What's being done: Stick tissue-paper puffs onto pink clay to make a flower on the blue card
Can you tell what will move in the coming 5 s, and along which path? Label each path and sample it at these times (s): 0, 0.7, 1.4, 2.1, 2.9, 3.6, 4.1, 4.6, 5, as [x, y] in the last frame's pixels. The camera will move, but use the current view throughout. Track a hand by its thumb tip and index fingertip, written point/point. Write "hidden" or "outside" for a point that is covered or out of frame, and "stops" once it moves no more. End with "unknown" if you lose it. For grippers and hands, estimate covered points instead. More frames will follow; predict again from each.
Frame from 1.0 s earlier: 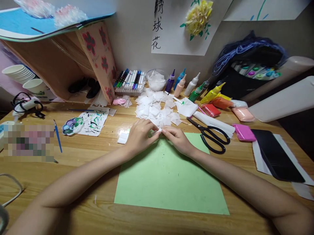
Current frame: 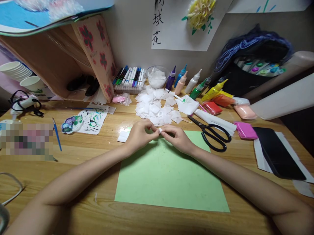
right hand: [161, 133]/[159, 138] [162, 131]/[160, 137] [161, 131]/[160, 135] [162, 131]/[161, 135] [163, 131]/[162, 134] [162, 129]/[162, 131] [162, 129]/[163, 131] [162, 130]/[163, 133] [162, 129]/[161, 133]

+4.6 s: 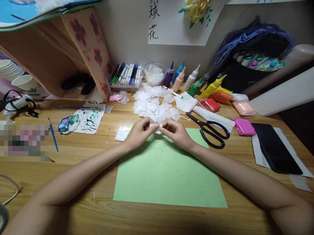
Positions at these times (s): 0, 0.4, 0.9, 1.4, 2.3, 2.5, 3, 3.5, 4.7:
white tissue square: [156, 128] [158, 125] [157, 125] [157, 126] [157, 126] [157, 126] [162, 123] [158, 123] [157, 126]
thin white tissue layer: hidden hidden hidden hidden hidden hidden [148, 121] [152, 149] [152, 149]
left hand: [159, 126]/[154, 130] [158, 128]/[156, 128] [156, 129]/[153, 132] [157, 129]/[154, 132] [151, 126]/[151, 128] [149, 124]/[149, 126] [141, 120]/[142, 123] [156, 130]/[154, 132] [157, 130]/[156, 132]
right hand: [160, 129]/[161, 131] [160, 127]/[159, 131] [158, 130]/[157, 133] [159, 130]/[158, 133] [161, 129]/[162, 132] [162, 129]/[164, 132] [167, 125]/[171, 128] [163, 126]/[165, 130] [159, 131]/[159, 132]

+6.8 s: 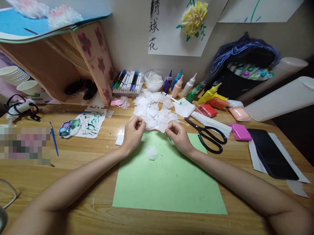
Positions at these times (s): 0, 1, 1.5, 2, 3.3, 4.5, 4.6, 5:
white tissue square: [162, 127] [161, 129] [160, 129] [153, 143] [148, 76] hidden hidden hidden
small stack of white tissue squares: [120, 140] [120, 140] [120, 140] [120, 140] [119, 141] [140, 125] [143, 128] [158, 129]
left hand: [144, 122]/[143, 127] [148, 126]/[145, 133] [148, 125]/[146, 132] [151, 129]/[148, 135] [117, 142]/[121, 142] [142, 119]/[136, 129] [146, 119]/[140, 132] [157, 133]/[155, 137]
right hand: [165, 129]/[169, 132] [164, 131]/[166, 134] [164, 129]/[167, 132] [159, 144]/[159, 146] [151, 78]/[151, 79] [139, 113]/[142, 125] [143, 127]/[147, 134] [162, 130]/[161, 135]

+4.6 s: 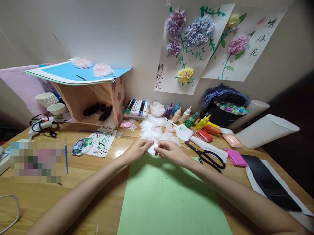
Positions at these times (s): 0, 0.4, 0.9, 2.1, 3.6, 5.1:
small stack of white tissue squares: [153, 149] [166, 152] [167, 155] [163, 173] stops
left hand: [155, 141]/[149, 152] [165, 154]/[162, 158] [166, 163]/[163, 166] [164, 159]/[161, 156] [164, 159]/[161, 160] [162, 156]/[160, 157]
right hand: [153, 148]/[156, 155] [168, 152]/[167, 156] [166, 159]/[169, 167] [167, 155]/[165, 165] [167, 155]/[168, 165] [164, 158]/[165, 160]

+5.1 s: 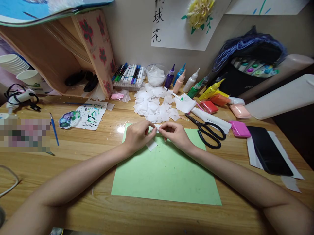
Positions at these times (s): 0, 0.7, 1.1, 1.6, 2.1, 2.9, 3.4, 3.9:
white tissue square: [158, 128] [158, 131] [158, 129] [159, 130] [159, 129] [168, 120] [159, 125] [158, 128]
thin white tissue square: hidden hidden hidden hidden hidden [151, 121] [161, 150] [161, 150]
left hand: [155, 128]/[153, 129] [156, 131]/[155, 134] [152, 129]/[151, 132] [157, 131]/[156, 131] [156, 129]/[153, 132] [147, 118]/[143, 128] [157, 131]/[156, 128] [156, 131]/[152, 132]
right hand: [158, 130]/[159, 132] [159, 131]/[161, 134] [161, 128]/[163, 131] [160, 129]/[161, 131] [157, 133]/[163, 134] [170, 119]/[170, 128] [159, 128]/[158, 132] [161, 128]/[162, 138]

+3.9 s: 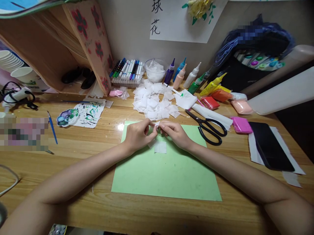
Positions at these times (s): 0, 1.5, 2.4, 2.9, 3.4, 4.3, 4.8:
thin white tissue square: [160, 147] [160, 147] [160, 147] [160, 147] [160, 147] [162, 146] [162, 125]
left hand: [156, 128]/[152, 129] [159, 130]/[157, 124] [143, 112]/[142, 116] [130, 106]/[131, 113] [144, 84]/[144, 89] [151, 118]/[153, 122] [155, 122]/[158, 122]
right hand: [160, 125]/[161, 135] [160, 125]/[159, 127] [165, 121]/[166, 125] [162, 129]/[163, 123] [162, 147]/[163, 144] [162, 142]/[160, 138] [163, 129]/[163, 129]

